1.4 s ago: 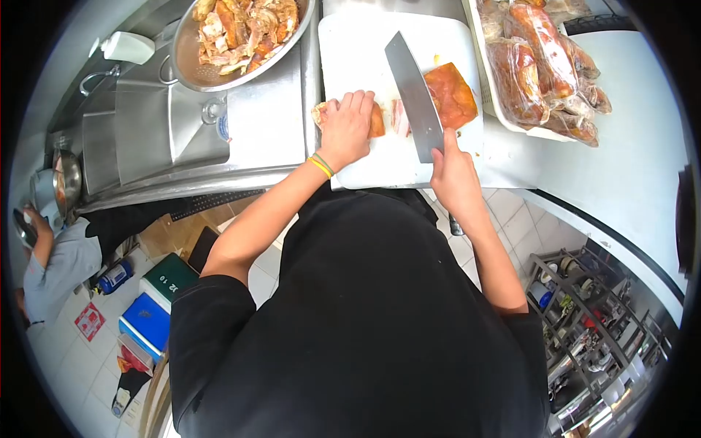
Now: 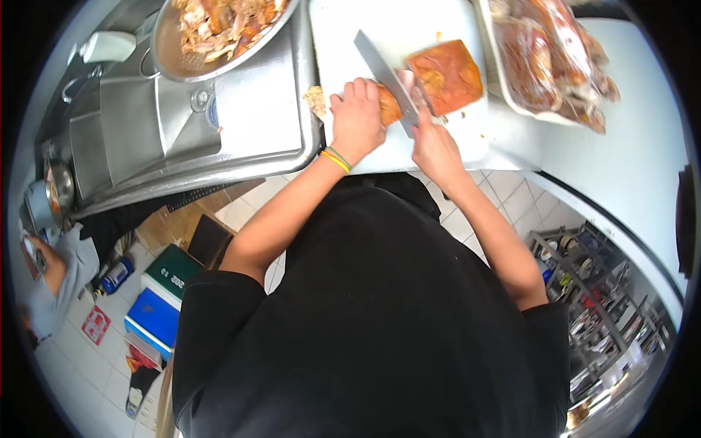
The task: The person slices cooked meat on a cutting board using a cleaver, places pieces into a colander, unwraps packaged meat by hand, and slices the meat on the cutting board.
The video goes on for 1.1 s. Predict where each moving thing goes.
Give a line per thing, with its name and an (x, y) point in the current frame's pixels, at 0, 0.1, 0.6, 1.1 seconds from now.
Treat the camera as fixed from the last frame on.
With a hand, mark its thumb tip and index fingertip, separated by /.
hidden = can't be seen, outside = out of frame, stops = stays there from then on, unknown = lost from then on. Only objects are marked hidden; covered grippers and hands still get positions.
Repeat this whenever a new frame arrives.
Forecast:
steel cleaver: (389, 83) (388, 80) (427, 67) (410, 108)
small pale meat scrap: (314, 101) (314, 101) (318, 102) (348, 41)
left hand: (376, 121)/(371, 91) (377, 121)/(372, 91) (331, 105)/(315, 71) (353, 57)/(338, 32)
right hand: (418, 133)/(424, 119) (420, 135)/(425, 119) (445, 113)/(450, 98) (431, 155)/(437, 142)

